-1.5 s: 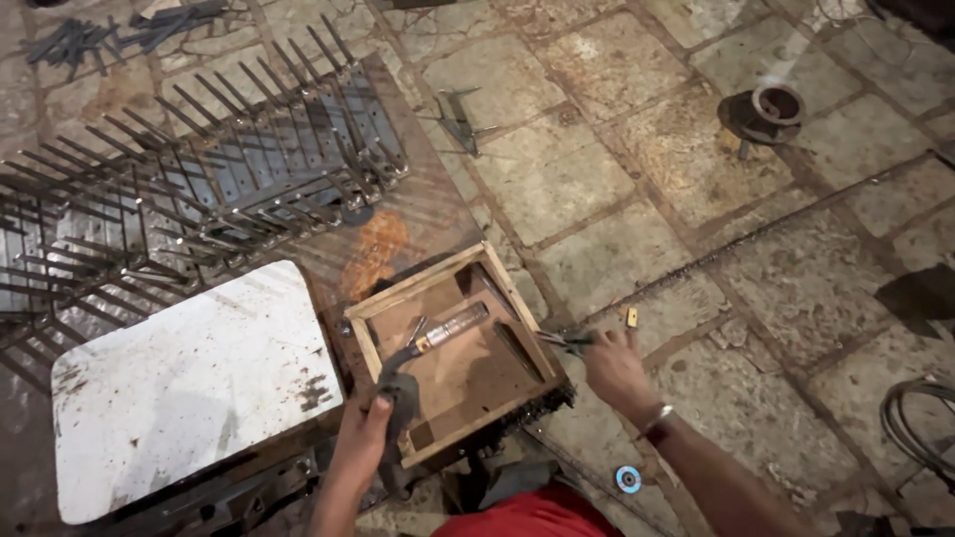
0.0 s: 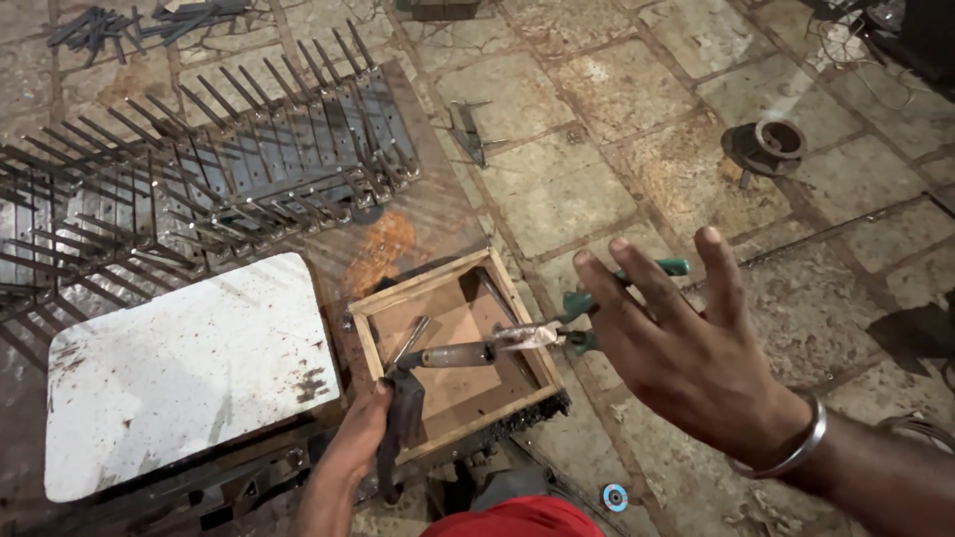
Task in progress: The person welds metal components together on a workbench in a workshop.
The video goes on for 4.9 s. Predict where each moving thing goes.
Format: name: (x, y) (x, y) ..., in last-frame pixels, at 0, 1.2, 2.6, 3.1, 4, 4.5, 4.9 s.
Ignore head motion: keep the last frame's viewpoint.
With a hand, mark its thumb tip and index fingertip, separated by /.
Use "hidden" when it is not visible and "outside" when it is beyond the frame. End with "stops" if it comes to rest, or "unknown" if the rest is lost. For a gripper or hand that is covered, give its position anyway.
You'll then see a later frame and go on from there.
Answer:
MIG welding torch: (404, 382) (389, 385) (392, 397) (393, 394) (393, 406) (403, 422) (398, 415)
green-handled pliers: (567, 325) (557, 346) (549, 350) (523, 403) (534, 382) (543, 387) (538, 370)
left hand: (382, 378)/(409, 409) (387, 389)/(390, 394) (382, 400)/(389, 416) (370, 393)/(393, 399) (364, 399)/(400, 406) (386, 401)/(398, 443) (384, 401)/(396, 440)
right hand: (612, 309)/(618, 318) (588, 359)/(573, 351) (603, 349)/(580, 328) (544, 450)/(516, 443) (570, 371)/(560, 361) (581, 370)/(580, 353) (572, 383)/(557, 372)

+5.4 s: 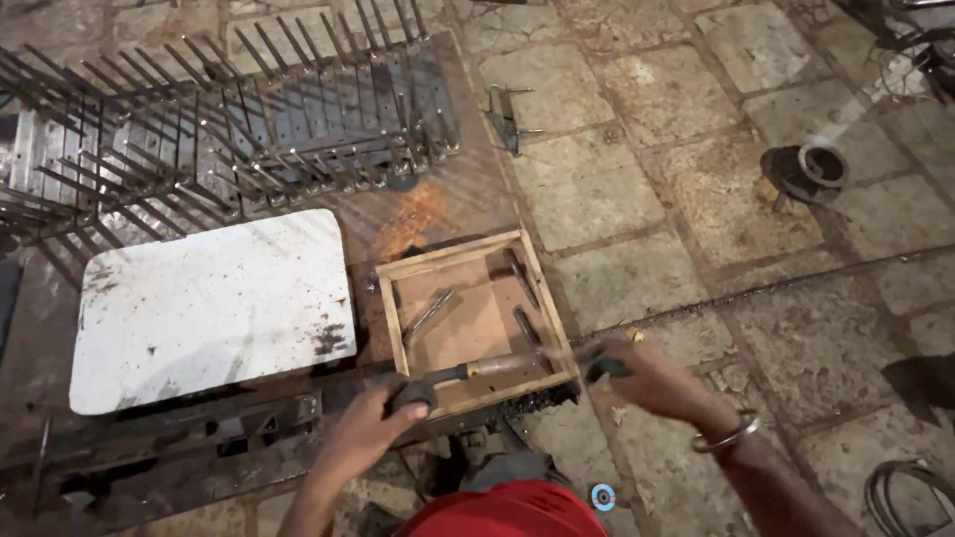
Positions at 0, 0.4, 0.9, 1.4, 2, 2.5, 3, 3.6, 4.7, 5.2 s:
MIG welding torch: (418, 391) (428, 365) (405, 373) (392, 404) outside (219, 495) (478, 456) outside outside (581, 525)
green-handled pliers: (585, 359) (741, 333) (682, 305) (498, 377) (495, 339) stops
short steel rod: (428, 313) (428, 313) (428, 313) (428, 313) (428, 313) (428, 313) (428, 313) (428, 313) hidden (444, 290)
left hand: (420, 399)/(409, 395) (446, 379)/(413, 359) (419, 392)/(393, 377) (406, 422)/(377, 412) outside/(236, 533) outside/(183, 499) outside/(241, 499) outside (467, 281)/(460, 279) (444, 300)/(436, 308)
right hand: (617, 369)/(594, 365) (633, 360)/(630, 335) (602, 341)/(611, 321) (497, 388)/(502, 377) (488, 362)/(503, 342) (312, 530)/(306, 462) (441, 494)/(452, 464) outside outside unknown

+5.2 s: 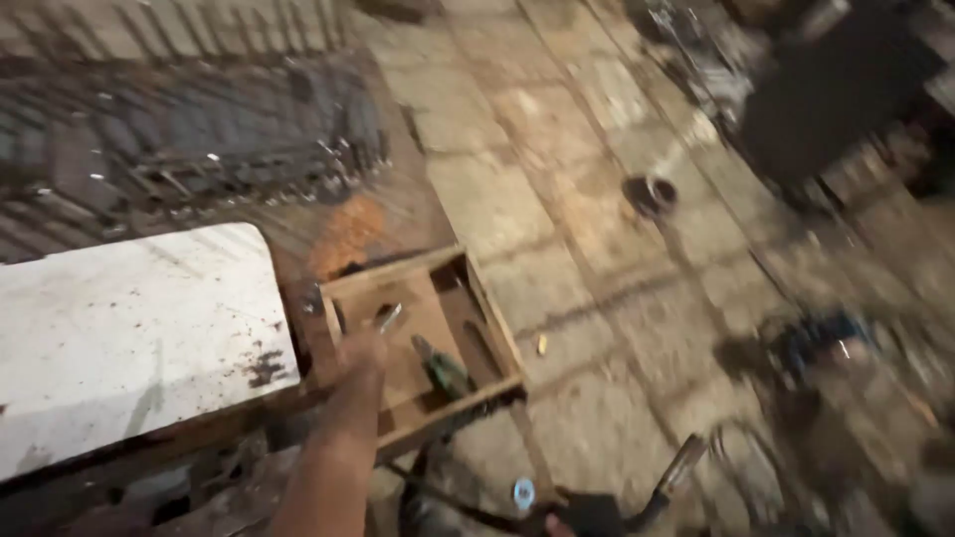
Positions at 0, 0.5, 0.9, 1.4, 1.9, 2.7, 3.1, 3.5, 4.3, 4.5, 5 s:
MIG welding torch: (541, 527) (529, 382) (410, 407) (59, 382) (71, 378) stops
short steel rod: (386, 319) (376, 337) outside outside outside outside outside outside outside outside outside
left hand: (381, 329)/(370, 337) (364, 349)/(356, 359) outside outside outside outside outside outside outside outside outside

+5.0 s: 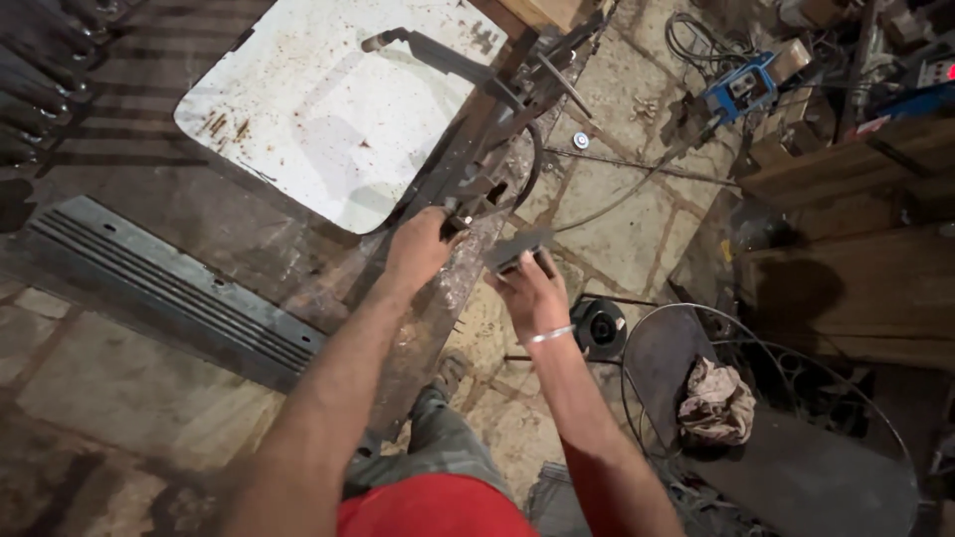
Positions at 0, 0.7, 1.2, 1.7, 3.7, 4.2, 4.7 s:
MIG welding torch: (440, 57) (440, 57) (440, 57) (440, 57) (614, 71) hidden hidden
short metal channel piece: (518, 251) (491, 225) (491, 227) (475, 222) hidden hidden (460, 217)
left hand: (468, 233)/(449, 218) (460, 243)/(450, 212) (452, 244)/(448, 216) (451, 234)/(446, 215) unknown
right hand: (528, 255)/(520, 244) (471, 217)/(500, 215) (473, 227)/(503, 218) (468, 229)/(493, 205) (592, 81)/(582, 87) unknown

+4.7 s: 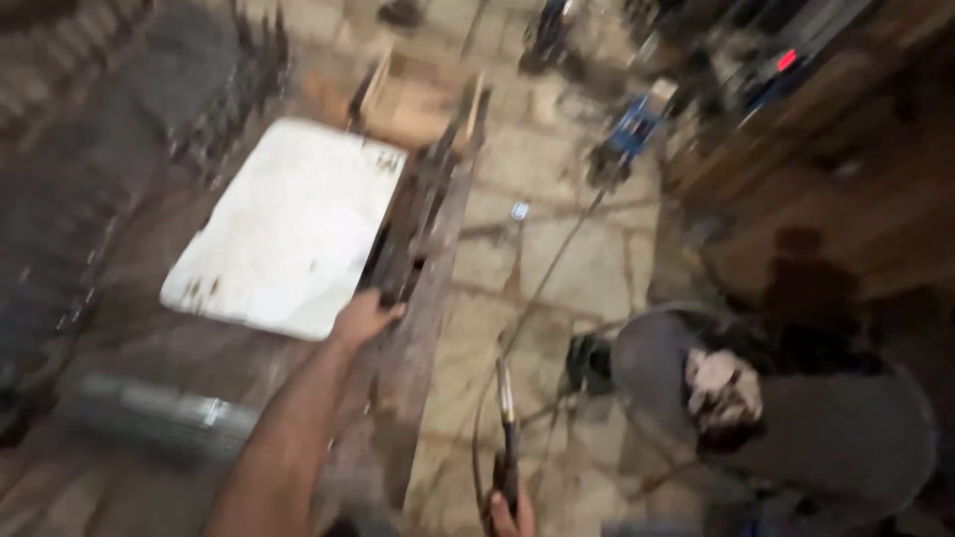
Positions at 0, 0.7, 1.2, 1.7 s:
MIG welding torch: hidden (415, 419) (404, 392) (402, 395)
short metal channel piece: (394, 298) (413, 297) (407, 299) (406, 301)

